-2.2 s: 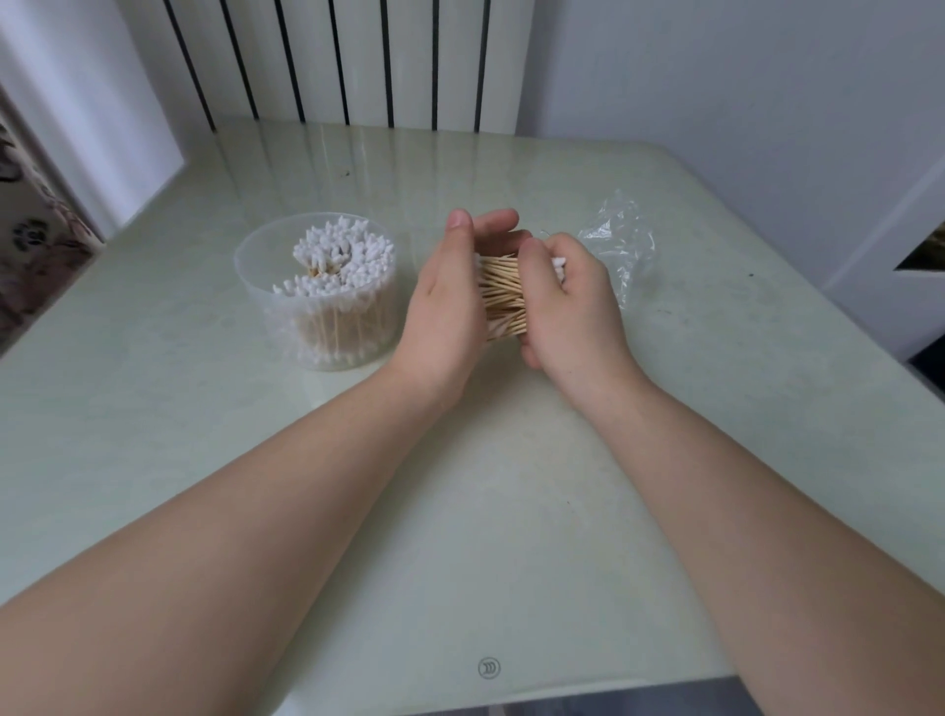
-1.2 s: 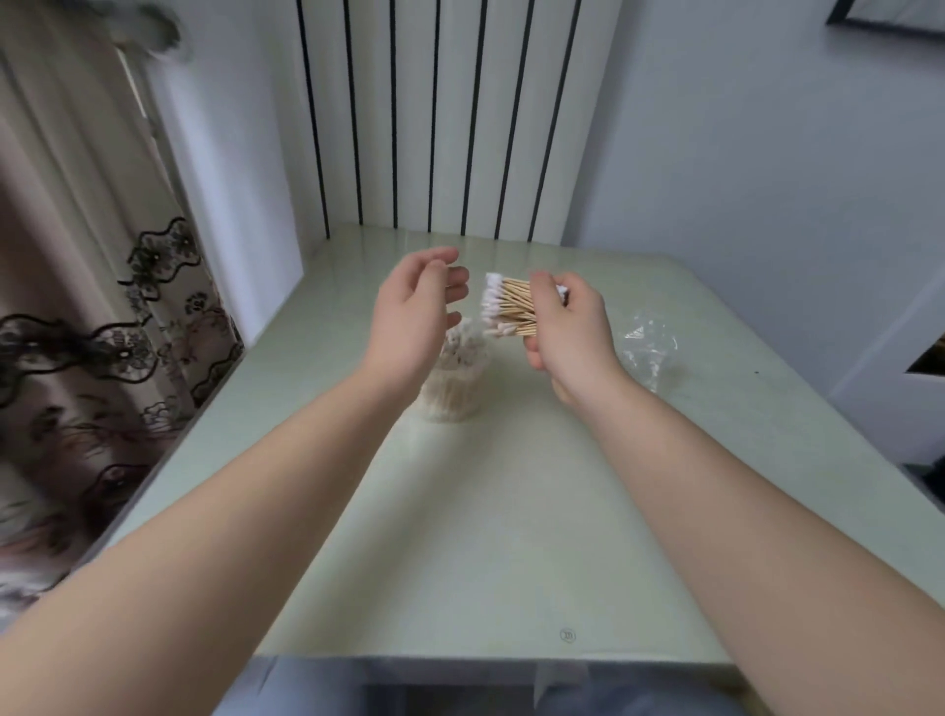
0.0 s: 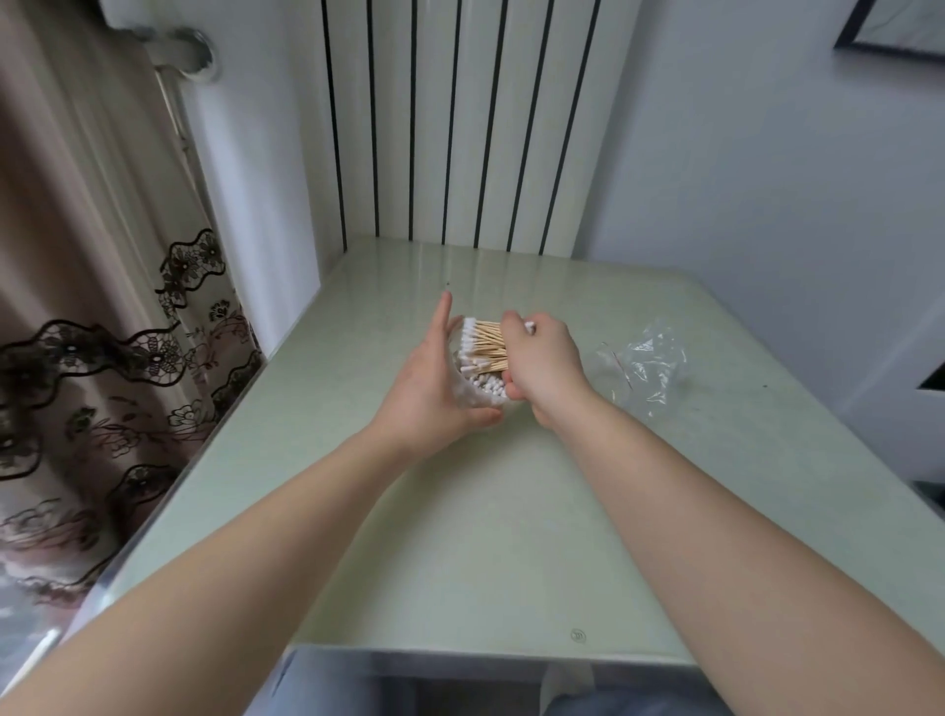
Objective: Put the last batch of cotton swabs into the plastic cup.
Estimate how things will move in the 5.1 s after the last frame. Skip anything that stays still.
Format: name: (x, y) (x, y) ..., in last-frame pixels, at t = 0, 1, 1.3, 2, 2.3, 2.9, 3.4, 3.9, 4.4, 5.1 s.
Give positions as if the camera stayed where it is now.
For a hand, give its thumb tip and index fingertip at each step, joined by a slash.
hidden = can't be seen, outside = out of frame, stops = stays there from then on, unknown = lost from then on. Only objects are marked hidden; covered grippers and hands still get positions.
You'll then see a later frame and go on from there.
bundle of cotton swabs: (490, 344) (471, 344) hidden hidden hidden hidden hidden hidden hidden hidden
clear plastic cup of swabs: (483, 378) (461, 394) (454, 378) (468, 397) (467, 398) (475, 399) (483, 396) (491, 395) (483, 401) (483, 401)
clear round plastic lid: hidden hidden hidden (531, 349) (531, 349) (531, 349) (531, 349) (536, 331) (501, 304) (483, 371)
left hand: (504, 415)/(442, 290) (505, 423)/(426, 305) (499, 424)/(422, 312) (478, 424)/(460, 352) (476, 425)/(455, 347) (470, 420)/(463, 368) (446, 352)/(440, 331) (474, 362)/(464, 330) (453, 308)/(443, 282) (438, 343)/(448, 353)
right hand: (509, 311)/(507, 337) (449, 332)/(474, 314) (432, 377)/(450, 323) (467, 410)/(473, 345) (457, 410)/(464, 350) (471, 413)/(474, 375) (553, 382)/(540, 357) (556, 337)/(551, 338) (561, 305)/(550, 303) (532, 345)/(529, 368)

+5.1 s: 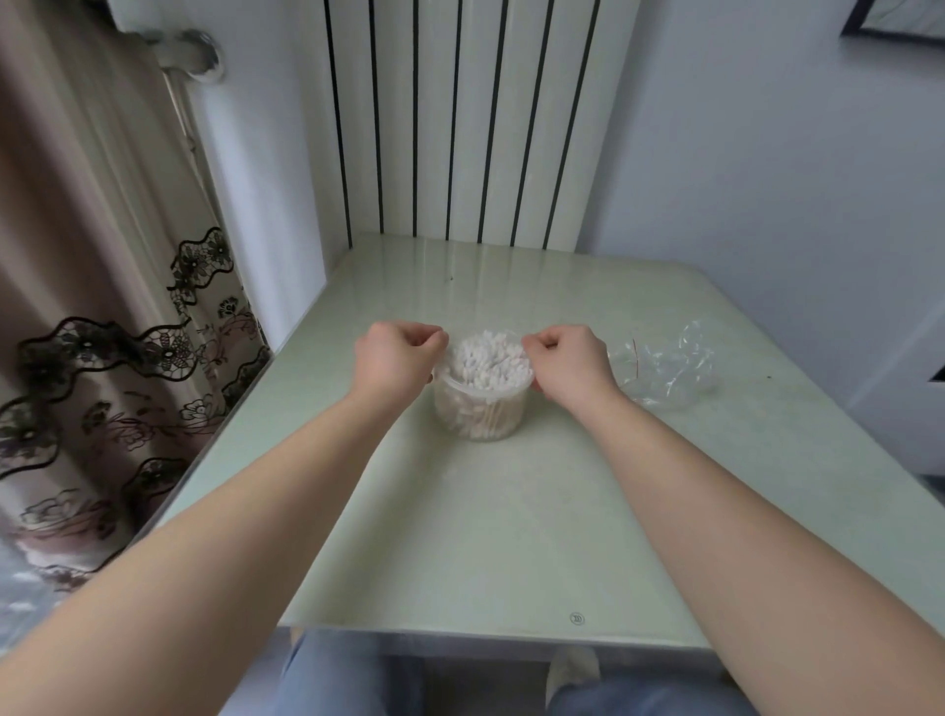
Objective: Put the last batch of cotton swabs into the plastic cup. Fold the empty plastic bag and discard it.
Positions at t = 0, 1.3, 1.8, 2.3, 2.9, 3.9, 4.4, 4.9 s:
clear plastic cup of swabs: (483, 393) (482, 390) (485, 386) (480, 359) (482, 367) stops
clear round plastic lid: (484, 362) (484, 361) (483, 357) (480, 335) stops
clear plastic zip bag: (667, 368) (667, 368) (667, 368) (667, 368) (640, 376) (583, 456) (517, 455) (514, 464)
left hand: (440, 335)/(450, 345) (457, 320)/(457, 329) (497, 359)/(459, 312) (481, 392)/(423, 316) (479, 414)/(475, 387) (515, 457)/(529, 430) (467, 439)/(481, 444) (443, 447)/(464, 452)
right hand: (533, 337)/(531, 360) (499, 321)/(517, 348) (505, 334)/(501, 334) (518, 322)/(513, 336) (603, 428)/(592, 430) (609, 504)/(560, 518) (588, 405)/(574, 408) (579, 392)/(570, 412)

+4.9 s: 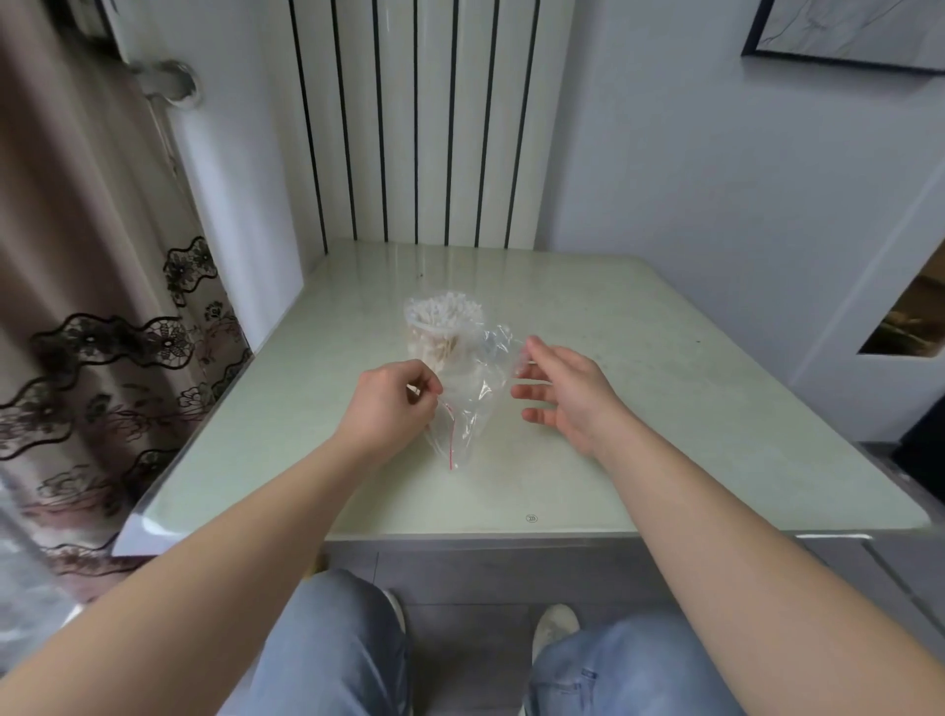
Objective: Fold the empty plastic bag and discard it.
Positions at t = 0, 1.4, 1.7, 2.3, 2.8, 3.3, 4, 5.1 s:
clear plastic zip bag: (472, 393) (482, 410) (474, 371) (487, 397) (480, 411) (486, 416) (486, 379) (478, 401)
left hand: (416, 396)/(434, 396) (430, 314)/(435, 329) (414, 316)/(413, 337) (422, 383)/(454, 337) (443, 370)/(449, 323) (449, 408)/(458, 384) (447, 380)/(456, 370) (484, 411)/(471, 394)
right hand: (525, 340)/(519, 358) (509, 440)/(499, 406) (513, 404)/(515, 376) (534, 387)/(541, 324) (518, 401)/(518, 339) (511, 407)/(514, 392) (531, 371)/(517, 352) (489, 410)/(484, 390)

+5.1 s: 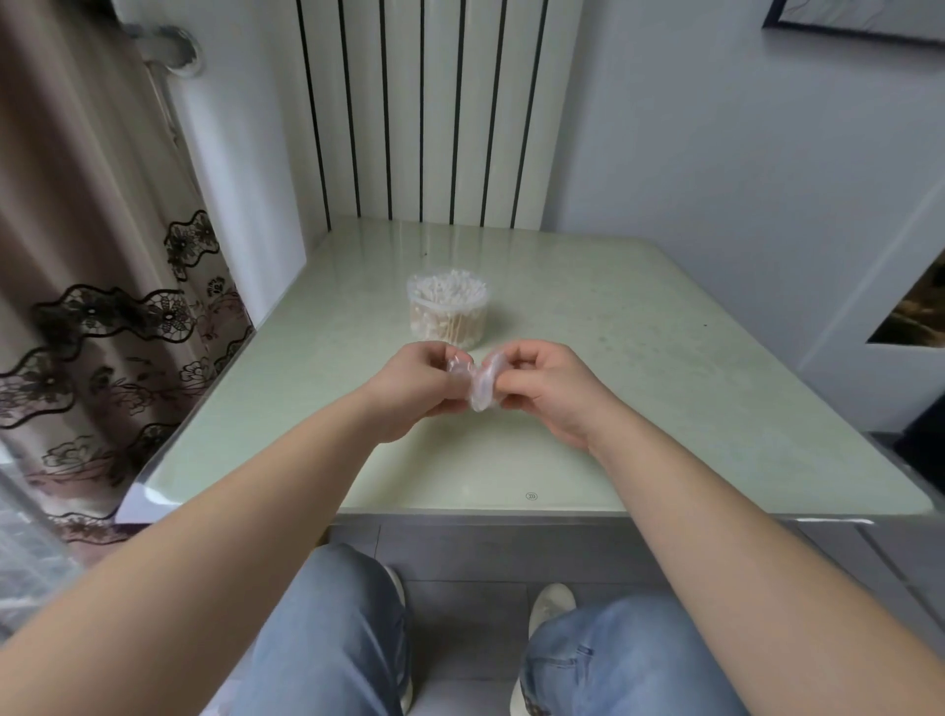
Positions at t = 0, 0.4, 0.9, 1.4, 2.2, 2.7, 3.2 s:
clear plastic zip bag: (480, 378) (498, 374) (527, 355) (644, 344) outside outside (935, 615)
left hand: (486, 389)/(473, 372) (489, 383)/(497, 354) (525, 364)/(528, 339) (631, 343)/(634, 332) outside outside (885, 579)/(891, 552)
right hand: (491, 387)/(486, 368) (512, 388)/(511, 366) (535, 360)/(540, 349) (639, 357)/(647, 343) outside outside (940, 622)/outside

